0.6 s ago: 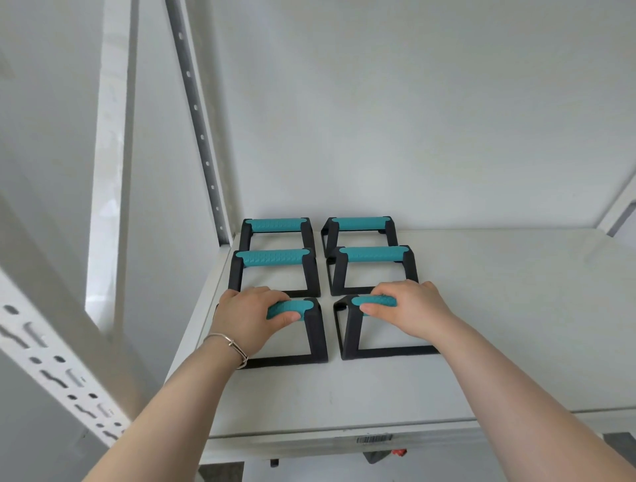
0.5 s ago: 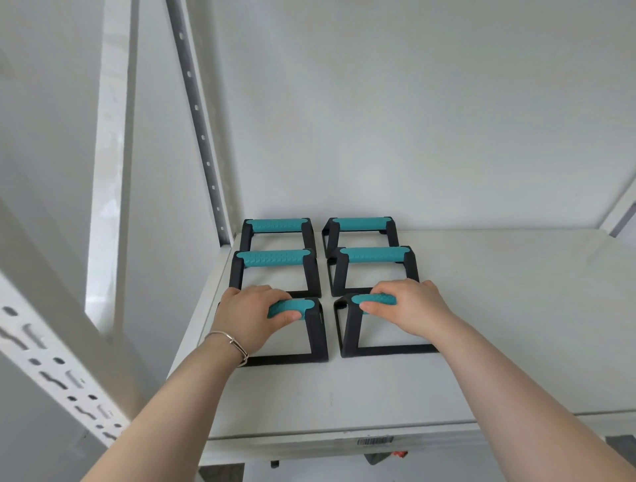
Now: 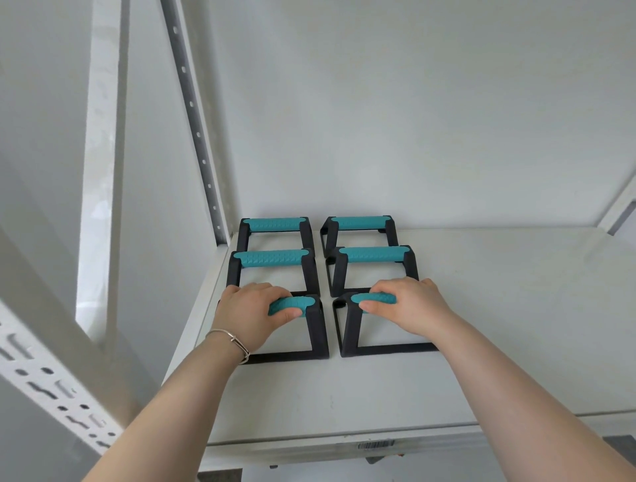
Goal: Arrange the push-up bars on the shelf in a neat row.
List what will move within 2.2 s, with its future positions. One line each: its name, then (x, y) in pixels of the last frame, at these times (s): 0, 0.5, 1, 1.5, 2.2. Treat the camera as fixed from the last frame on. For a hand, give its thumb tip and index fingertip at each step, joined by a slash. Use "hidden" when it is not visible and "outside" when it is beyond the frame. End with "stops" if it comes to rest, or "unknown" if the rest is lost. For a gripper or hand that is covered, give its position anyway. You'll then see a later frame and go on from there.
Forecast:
left hand: (300, 304)/(290, 294) (298, 303)/(289, 293) (299, 302)/(289, 293) (299, 302)/(289, 292) (298, 303)/(282, 277)
right hand: (362, 297)/(373, 300) (361, 297)/(372, 301) (362, 297)/(373, 301) (361, 295)/(372, 299) (366, 304)/(381, 284)

